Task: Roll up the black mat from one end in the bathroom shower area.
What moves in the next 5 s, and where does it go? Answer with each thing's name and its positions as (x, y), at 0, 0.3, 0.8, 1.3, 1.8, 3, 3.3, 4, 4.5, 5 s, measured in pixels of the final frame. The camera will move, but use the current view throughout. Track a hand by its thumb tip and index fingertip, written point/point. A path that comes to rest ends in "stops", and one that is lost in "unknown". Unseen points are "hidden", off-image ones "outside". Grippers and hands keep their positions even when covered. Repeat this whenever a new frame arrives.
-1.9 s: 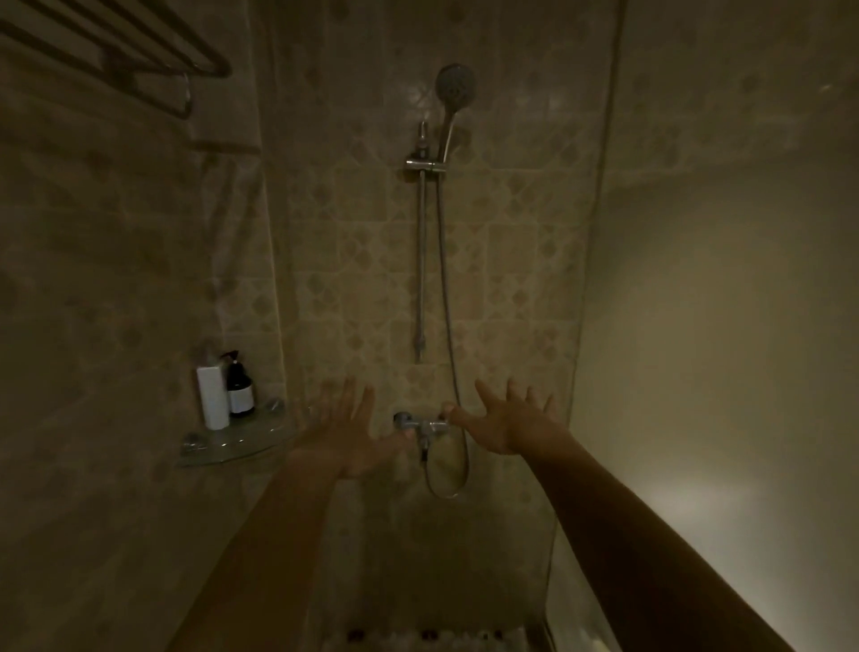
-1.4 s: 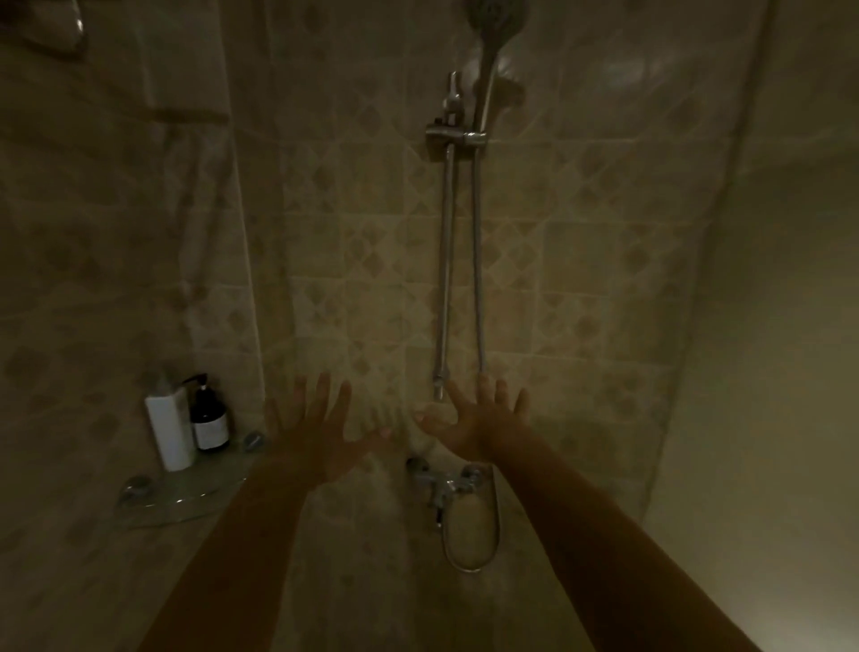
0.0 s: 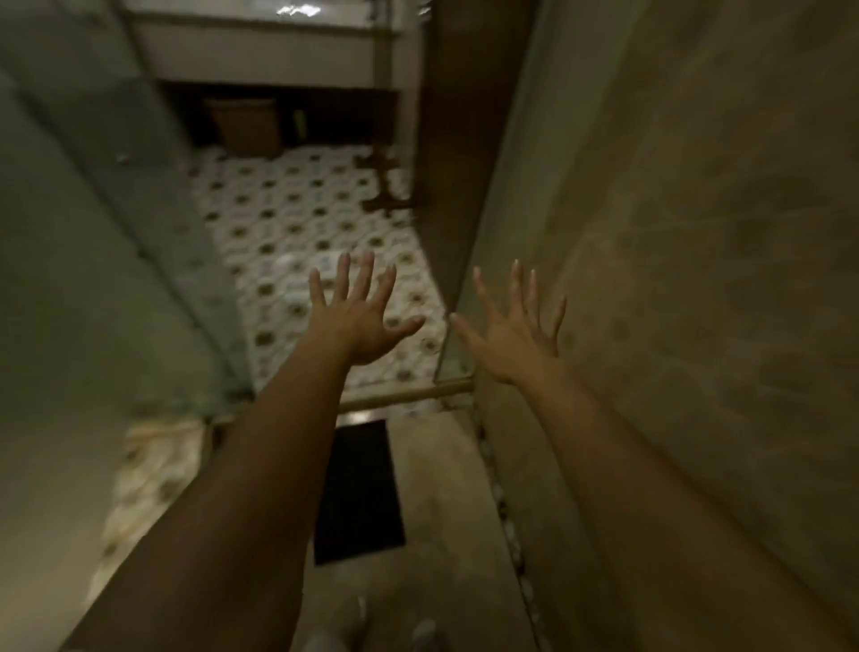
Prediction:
black mat: (358, 491) (358, 491) (358, 491) (361, 481) (361, 482) (362, 467) (362, 469) (361, 473) stops
left hand: (422, 315)/(391, 259) (306, 368)/(275, 330) (318, 425)/(302, 402) (338, 435)/(336, 417) (338, 436)/(336, 434) (336, 424)/(339, 417) (336, 430)/(339, 420) (334, 434)/(340, 423) stops
right hand: (453, 314)/(478, 268) (347, 349)/(366, 311) (358, 419)/(372, 395) (377, 428)/(376, 413) (375, 433)/(375, 429) (378, 419)/(376, 414) (382, 421)/(376, 414) (384, 425)/(376, 417) (386, 427)/(378, 418) (388, 429)/(381, 423)

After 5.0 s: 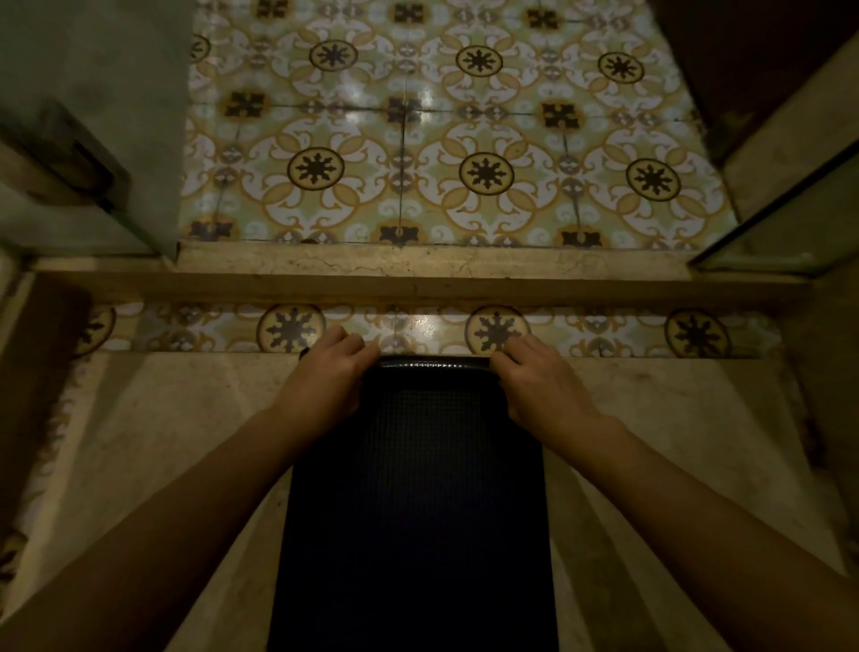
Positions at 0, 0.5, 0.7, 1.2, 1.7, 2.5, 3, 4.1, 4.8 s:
black mat: (419, 504) (416, 511) (418, 514) (418, 519) (418, 528) (419, 550) (417, 561) (416, 571) (415, 579)
left hand: (357, 386)/(370, 368) (361, 387)/(368, 381) (364, 377)/(379, 352) (362, 387)/(371, 374) (360, 402)/(364, 383) (356, 413)/(359, 395) (348, 434)/(354, 417) (351, 447)/(360, 430) (345, 463)/(350, 449)
right hand: (522, 395)/(502, 371) (508, 399)/(489, 375) (508, 395)/(491, 372) (496, 392)/(481, 366) (497, 404)/(484, 373) (502, 422)/(487, 394) (503, 431)/(484, 407) (497, 455)/(486, 424) (500, 468)/(484, 435)

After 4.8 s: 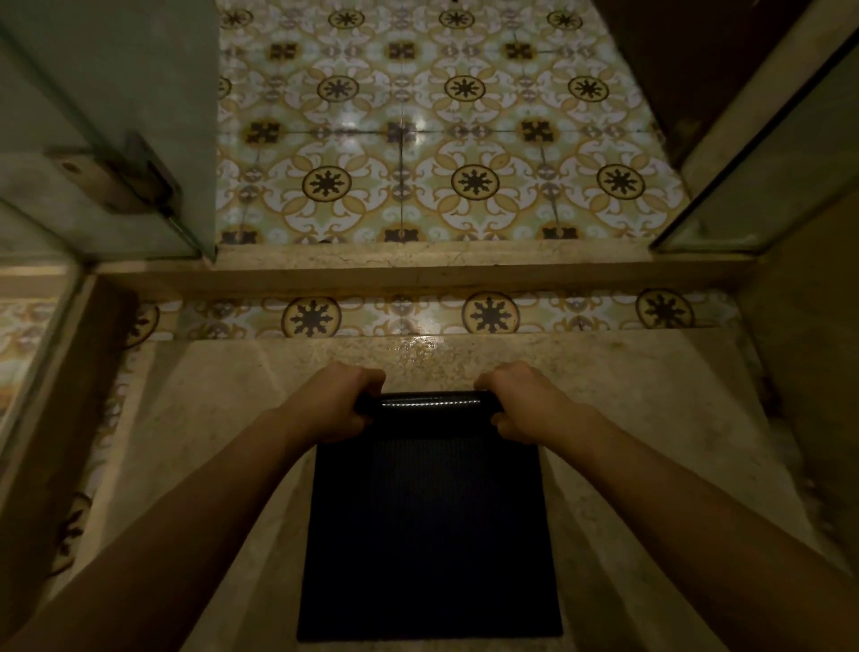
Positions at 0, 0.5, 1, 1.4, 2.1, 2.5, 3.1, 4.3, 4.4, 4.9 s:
black mat: (428, 511) (430, 517) (437, 470) (442, 439) (444, 447) (442, 448) (442, 449) (444, 459) stops
left hand: (365, 419)/(369, 405) (365, 427)/(377, 403) (372, 388)/(381, 365) (378, 369)/(388, 343) (378, 379)/(391, 356) (378, 388)/(388, 363) (378, 393)/(389, 356) (384, 416)/(392, 396) (381, 417)/(393, 397) (378, 420)/(401, 399)
right hand: (496, 418)/(482, 394) (495, 431)/(480, 402) (498, 382)/(483, 362) (503, 364)/(490, 339) (514, 379)/(496, 353) (513, 386)/(499, 366) (506, 388)/(492, 359) (502, 413)/(487, 386) (500, 415)/(488, 387) (506, 425)/(490, 389)

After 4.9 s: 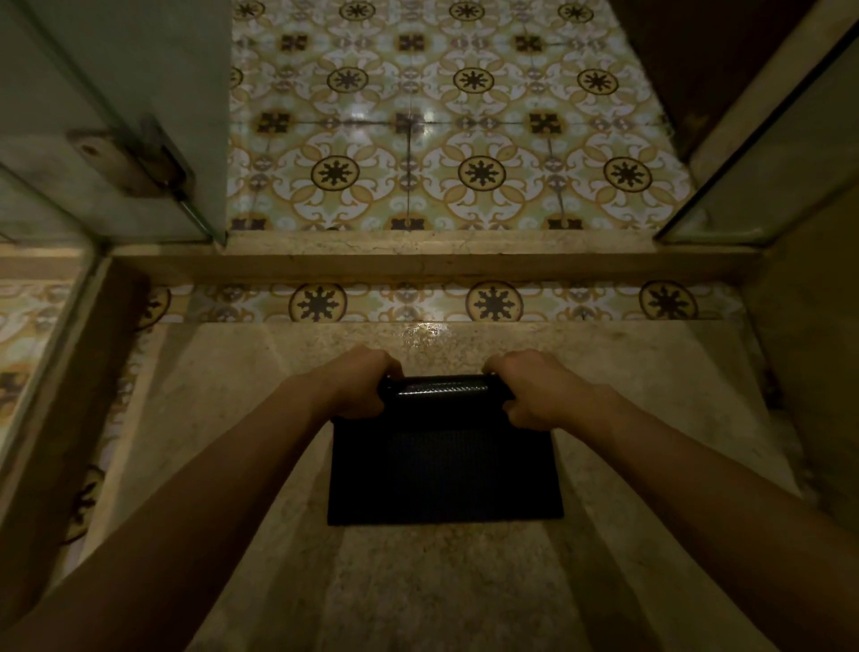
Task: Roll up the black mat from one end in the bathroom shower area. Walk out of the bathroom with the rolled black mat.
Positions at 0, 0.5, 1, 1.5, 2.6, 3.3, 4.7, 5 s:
black mat: (444, 446) (445, 450) (445, 461) (444, 468) (447, 493) (495, 438) hidden hidden
left hand: (381, 400)/(404, 381) (380, 407)/(400, 381) (382, 429)/(382, 411) (371, 458)/(382, 425) (384, 514)/(386, 465) (312, 555)/(364, 450) unknown
right hand: (506, 407)/(492, 373) (513, 406)/(501, 388) (519, 434)/(499, 409) (518, 456)/(499, 423) (517, 506)/(513, 455) (674, 484)/(645, 396) unknown

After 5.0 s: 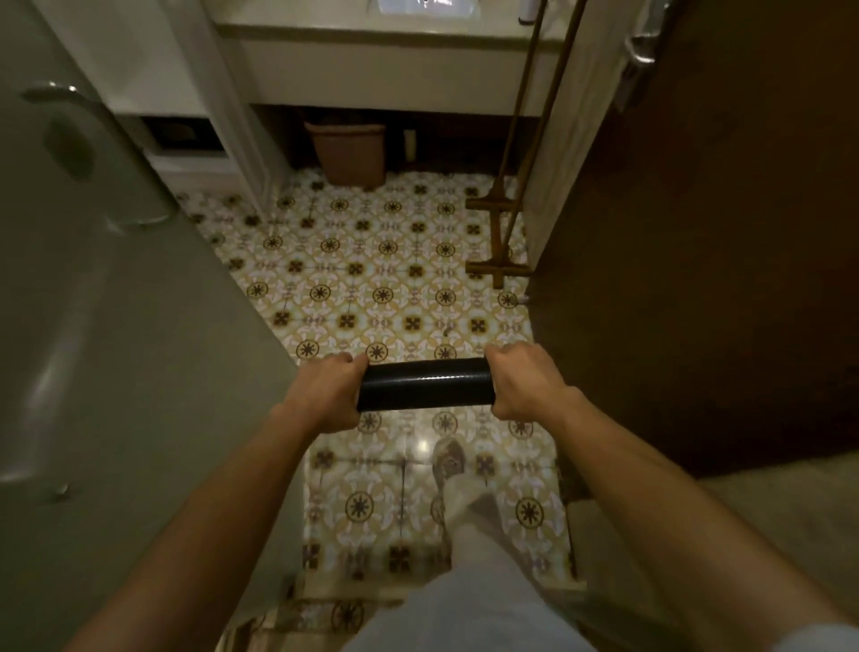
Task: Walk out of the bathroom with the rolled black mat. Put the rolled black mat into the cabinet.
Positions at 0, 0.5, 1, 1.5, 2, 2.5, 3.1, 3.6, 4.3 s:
black mat: (425, 383) (392, 216) (345, 153) (283, 100) (206, 61) (107, 49) outside outside outside
left hand: (358, 412)/(363, 374) (341, 244)/(340, 216) (304, 180)/(301, 155) (248, 124)/(244, 103) (181, 87)/(174, 68) (81, 71)/(70, 55) outside outside outside
right hand: (497, 405)/(492, 366) (447, 224)/(440, 199) (395, 155)/(387, 136) (327, 100)/(318, 85) (245, 56)/(235, 46) (150, 46)/(134, 35) (80, 9)/outside outside outside

